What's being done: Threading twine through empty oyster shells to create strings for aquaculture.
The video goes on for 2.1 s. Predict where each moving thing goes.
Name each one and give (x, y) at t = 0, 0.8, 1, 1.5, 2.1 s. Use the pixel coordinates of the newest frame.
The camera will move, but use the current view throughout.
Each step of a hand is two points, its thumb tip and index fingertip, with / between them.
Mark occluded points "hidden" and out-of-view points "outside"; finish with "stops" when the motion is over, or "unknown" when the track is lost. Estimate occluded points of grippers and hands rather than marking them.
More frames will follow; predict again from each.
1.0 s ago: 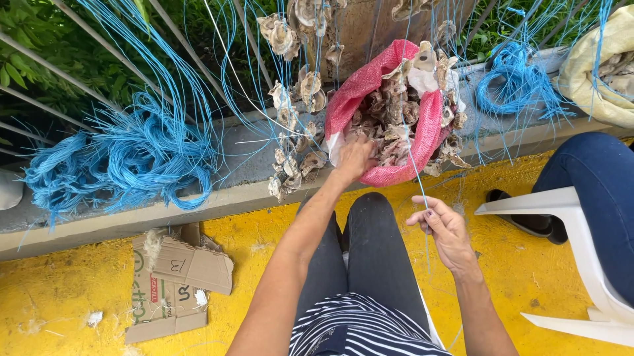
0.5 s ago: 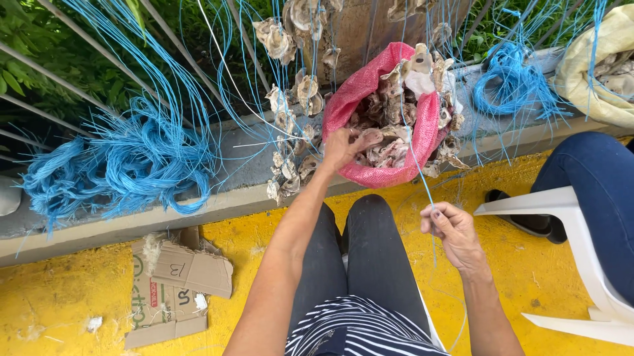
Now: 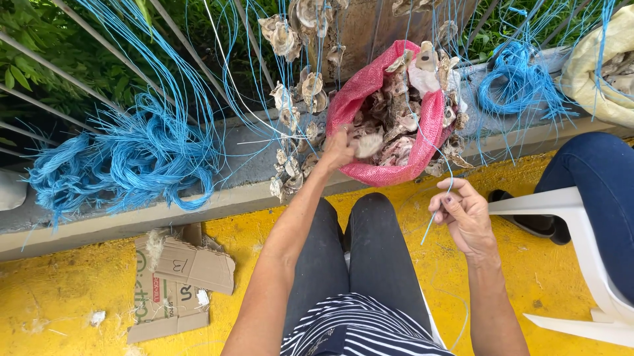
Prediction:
pinkish oyster shell: (367, 145) (388, 139) stops
left hand: (355, 145)/(352, 129) (397, 149)/(392, 143) (387, 137)/(382, 136) (376, 156)/(371, 133) (364, 135)/(364, 130)
right hand: (448, 197)/(443, 186) (452, 194)/(450, 187) (455, 192)/(452, 185) (453, 192)/(451, 185) (449, 182)/(448, 177)

